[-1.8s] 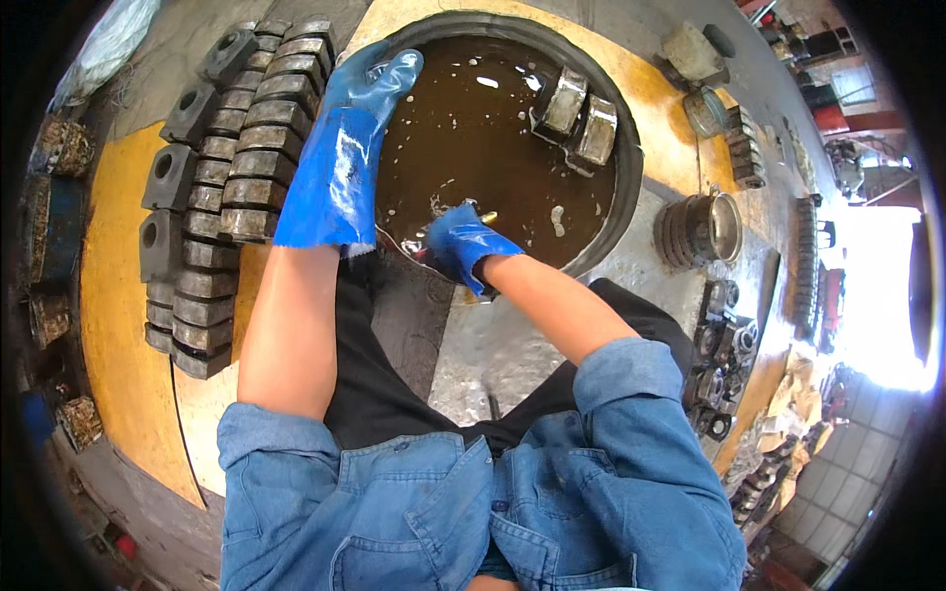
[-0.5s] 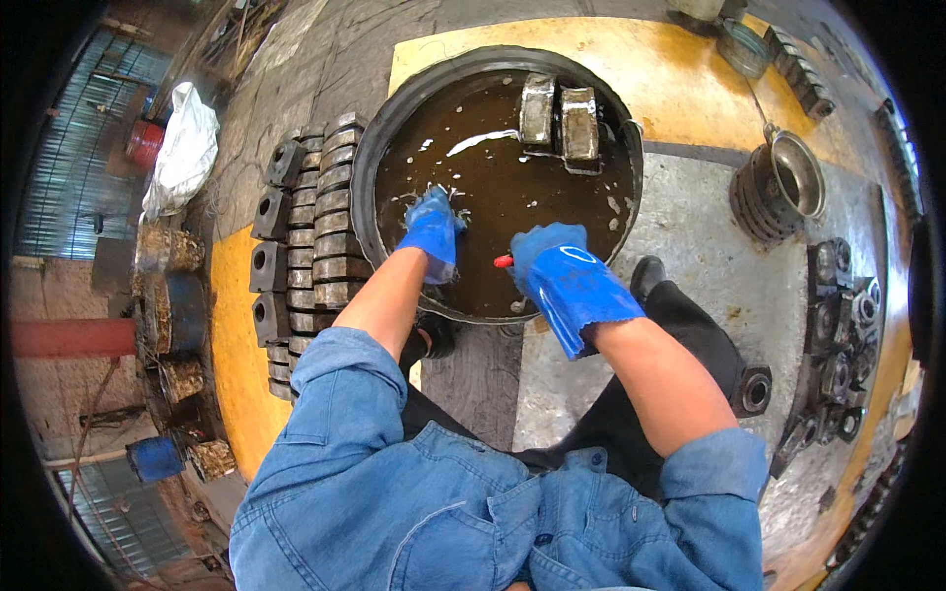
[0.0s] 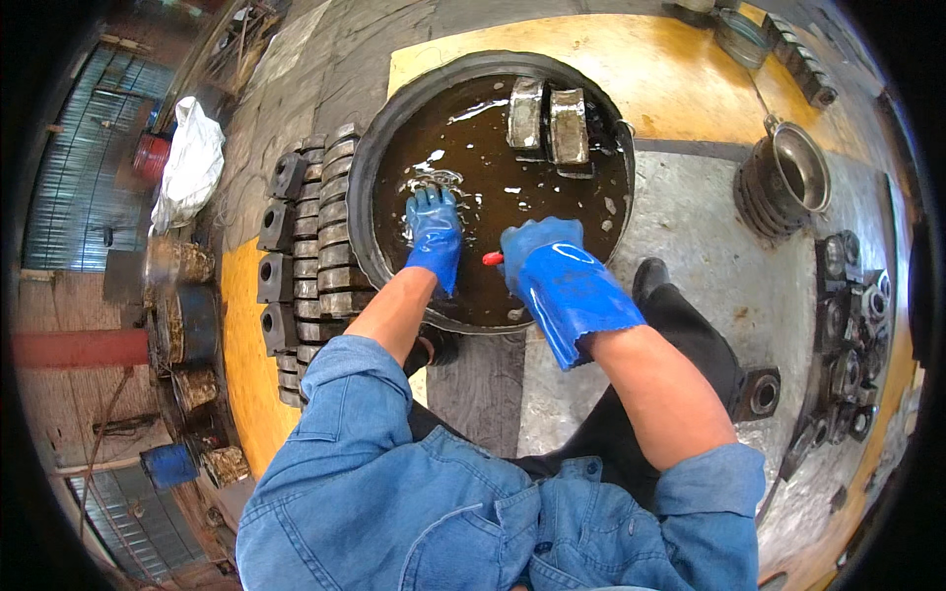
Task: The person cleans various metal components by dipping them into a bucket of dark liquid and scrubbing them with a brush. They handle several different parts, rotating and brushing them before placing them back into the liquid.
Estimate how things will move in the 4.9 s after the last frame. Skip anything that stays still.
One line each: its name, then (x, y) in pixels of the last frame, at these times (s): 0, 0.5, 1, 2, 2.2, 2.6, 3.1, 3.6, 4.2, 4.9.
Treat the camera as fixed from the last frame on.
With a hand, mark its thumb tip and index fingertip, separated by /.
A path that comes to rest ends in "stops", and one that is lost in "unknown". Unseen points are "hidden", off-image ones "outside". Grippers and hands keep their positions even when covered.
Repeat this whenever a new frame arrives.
red-handled brush: (500, 259) (504, 263) (499, 263) (506, 237) (470, 218) (544, 187) (523, 194) (495, 186) (454, 259) (508, 214)
metal bearing block with bolt holes: hidden hidden hidden hidden hidden (490, 231) (469, 238) (466, 234) (448, 228) (457, 233)
left hand: (448, 210)/(443, 188) (448, 207)/(442, 177) (464, 267)/(454, 244) (461, 228)/(463, 236) (462, 240)/(462, 244) (500, 231)/(503, 238) (463, 228)/(480, 230) (453, 248)/(464, 256) (421, 202)/(412, 202) (454, 233)/(463, 235)
right hand: (516, 269)/(518, 252) (518, 272)/(519, 257) (518, 270)/(521, 261) (523, 251)/(526, 239) (504, 230)/(516, 218) (532, 204)/(545, 197) (505, 213)/(516, 205) (485, 178)/(483, 174) (463, 274)/(447, 262) (494, 206)/(497, 207)

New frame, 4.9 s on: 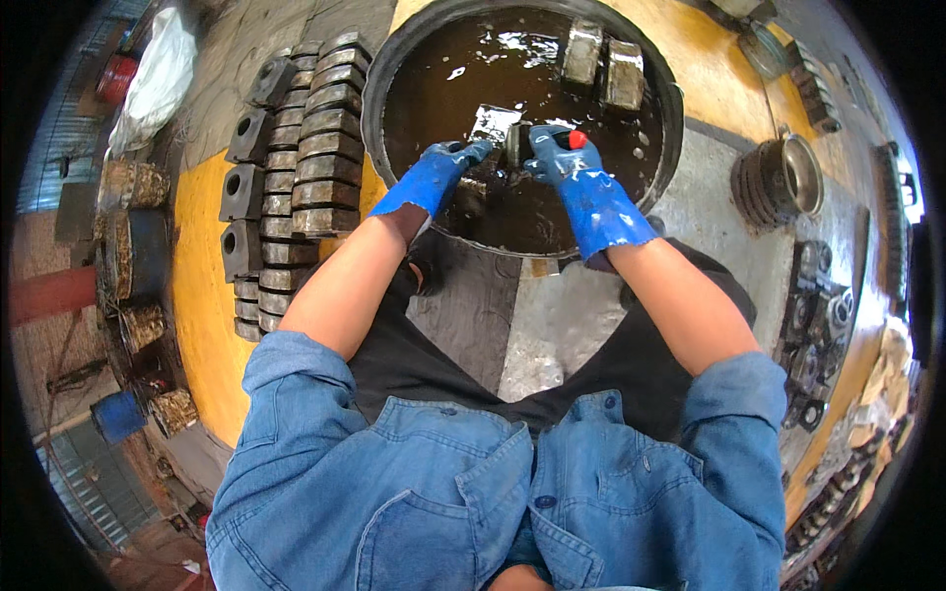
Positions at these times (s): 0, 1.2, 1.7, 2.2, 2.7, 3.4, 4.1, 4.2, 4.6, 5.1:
red-handled brush: (541, 142) (602, 148) (611, 122) (594, 122) (620, 122) (556, 128) (538, 130) (543, 123) (576, 146) (519, 169)
metal bearing block with bolt holes: (486, 151) (477, 164) (447, 166) (454, 176) (529, 171) (491, 163) (497, 156) (500, 157) (507, 152) (493, 152)
left hand: (488, 148)/(487, 155) (528, 135)/(511, 110) (483, 134)/(486, 107) (522, 150)/(508, 143) (520, 179)/(536, 136) (467, 189)/(477, 120) (482, 181)/(486, 107) (480, 180)/(484, 107) (485, 180)/(484, 105) (490, 182)/(481, 104)
right hand: (531, 131)/(529, 133) (601, 148)/(605, 150) (616, 141)/(615, 129) (609, 141)/(609, 129) (614, 124)/(616, 120) (549, 118)/(545, 118) (530, 119)/(526, 112) (536, 116)/(534, 110) (557, 146)/(559, 141) (521, 190)/(504, 170)

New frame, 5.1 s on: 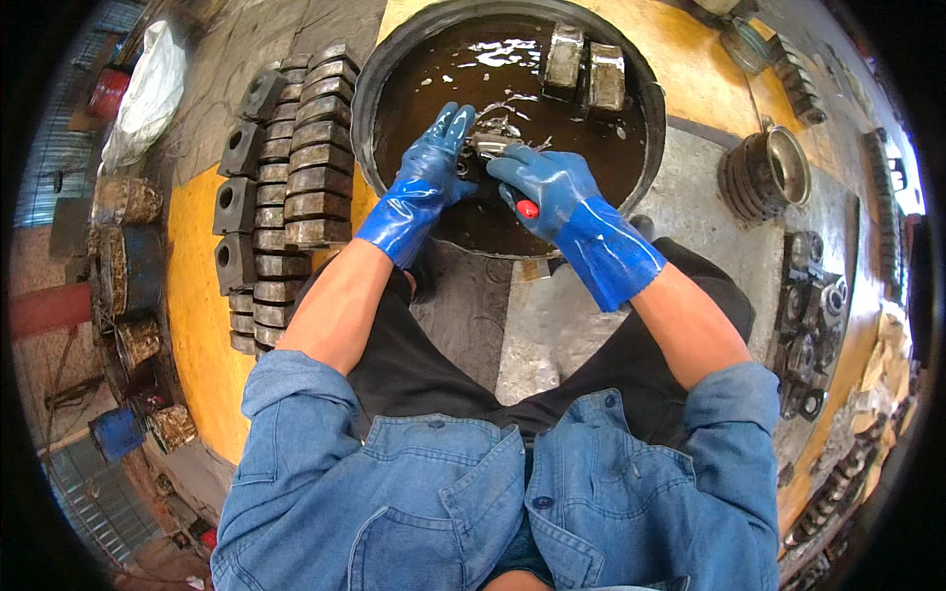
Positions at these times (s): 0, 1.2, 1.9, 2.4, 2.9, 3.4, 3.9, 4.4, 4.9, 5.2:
red-handled brush: (507, 171) (493, 190) (537, 145) (510, 132) (508, 131) (519, 144) (575, 158) (528, 153) (526, 163) (523, 165)
left hand: (480, 186)/(469, 110) (461, 190)/(442, 124) (462, 191)/(444, 124) (466, 188)/(448, 119) (470, 188)/(451, 118) (474, 185)/(460, 117) (469, 187)/(456, 120) (461, 189)/(451, 125) stops
right hand: (510, 192)/(493, 173) (512, 213)/(484, 190) (535, 150)/(531, 136) (507, 123)/(501, 118) (505, 122)/(505, 120) (510, 131)/(514, 134) (564, 146)/(568, 153) (525, 152)/(524, 142) (525, 172)/(520, 158) (521, 180)/(516, 167)

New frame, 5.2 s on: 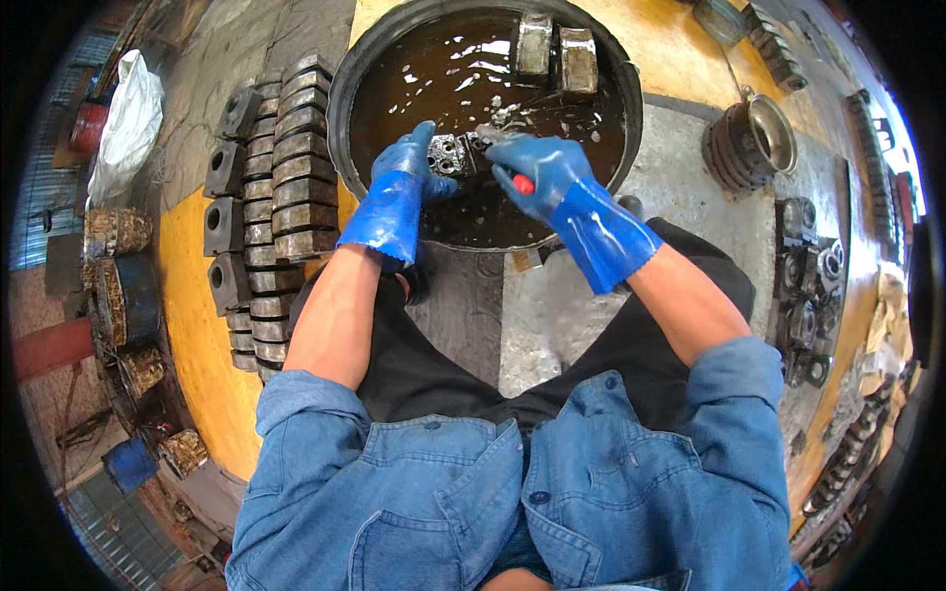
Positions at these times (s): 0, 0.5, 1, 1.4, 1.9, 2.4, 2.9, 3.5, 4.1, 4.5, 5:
red-handled brush: (500, 157) (494, 158) (518, 131) (488, 163) (466, 153) (470, 131) (523, 108) (517, 106) (502, 118) (522, 114) (538, 102)
metal bearing block with bolt holes: (463, 155) (459, 153) (467, 156) (462, 147) (441, 151) (444, 148) (473, 149) (464, 151) (476, 144) (493, 147) (483, 150)
left hand: (449, 188)/(428, 127) (454, 184)/(430, 125) (452, 188)/(428, 124) (450, 161)/(433, 120) (426, 112)/(449, 131) (471, 170)/(433, 115) (475, 167)/(438, 116) (442, 127)/(444, 124) (435, 109)/(463, 122) (477, 169)/(442, 110) (432, 104)/(464, 115)
right hand: (499, 172)/(493, 159) (504, 173)/(498, 160) (512, 138)/(507, 129) (493, 181)/(473, 163) (479, 188)/(466, 169) (477, 132)/(473, 123) (510, 105)/(512, 107) (510, 99)/(513, 108) (512, 107)/(503, 118) (526, 97)/(520, 100) (530, 93)/(533, 105)

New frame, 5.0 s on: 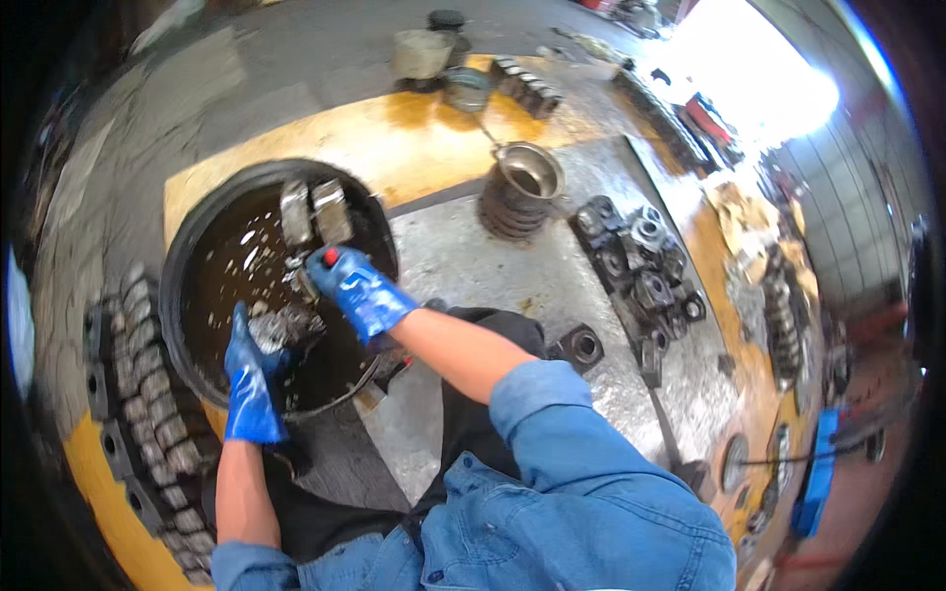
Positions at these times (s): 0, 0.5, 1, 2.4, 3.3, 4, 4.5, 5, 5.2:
red-handled brush: (312, 272) (295, 287) (290, 310) (308, 306) (316, 304) (283, 330) (292, 293) (278, 295) (282, 311)
metal bearing block with bolt holes: (287, 329) (283, 328) (289, 327) (277, 331) (273, 326) (264, 330) (278, 328) (280, 331) (265, 342)
left hand: (236, 304)/(262, 305) (256, 311)/(265, 307) (242, 310)/(263, 306) (282, 356)/(238, 316) (276, 347)/(237, 320) (274, 347)/(225, 317) (277, 354)/(233, 319) (255, 325)/(257, 318) (239, 317)/(264, 315)
right hand: (303, 267)/(310, 275) (288, 289)/(291, 288) (290, 302)/(287, 308) (303, 297)/(305, 295) (315, 312)/(309, 303) (291, 347)/(273, 341) (289, 295)/(281, 286) (280, 300)/(288, 306) (282, 317)/(291, 320)

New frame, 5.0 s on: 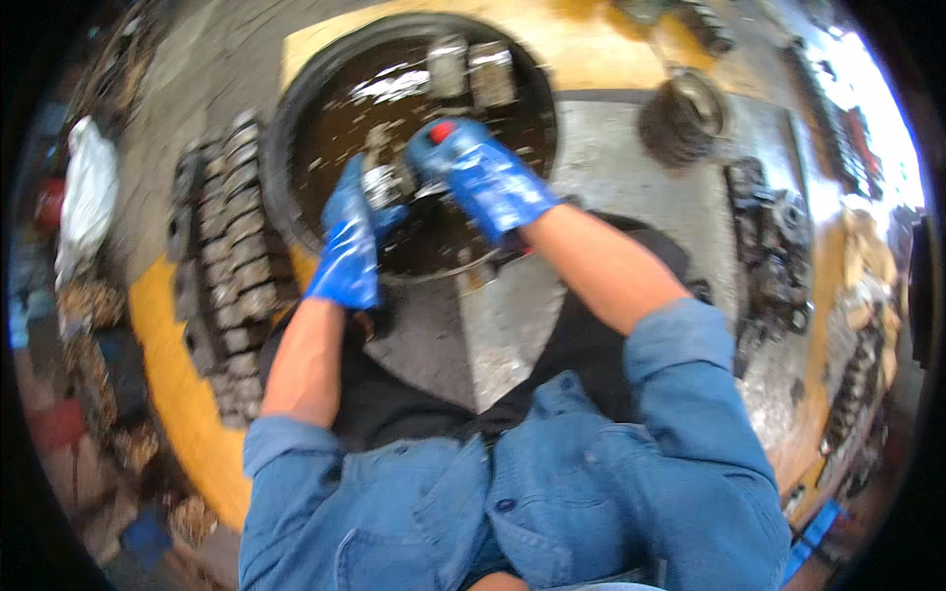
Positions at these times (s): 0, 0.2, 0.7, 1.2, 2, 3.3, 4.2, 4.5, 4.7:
red-handled brush: (409, 143) (412, 161) (459, 136) (433, 141) (425, 179) (434, 155) (442, 160) (429, 162) (394, 176)
metal bearing block with bolt holes: (402, 185) (381, 194) (388, 186) (388, 186) (392, 189) (385, 176) (387, 181) (383, 181) (372, 198)
left hand: (374, 174)/(377, 167) (356, 164)/(386, 165) (380, 199)/(356, 177) (351, 168)/(384, 170) (393, 215)/(343, 169) (385, 203)/(336, 169) (376, 188)/(334, 184) (366, 182)/(345, 202) (361, 186)/(346, 205)
right hand: (410, 149)/(418, 158) (411, 167)/(420, 171) (443, 146)/(452, 155) (434, 141)/(441, 148) (420, 171)/(427, 176) (428, 165)/(421, 153) (436, 146)/(441, 150) (418, 157)/(418, 155) (389, 181)/(386, 172)

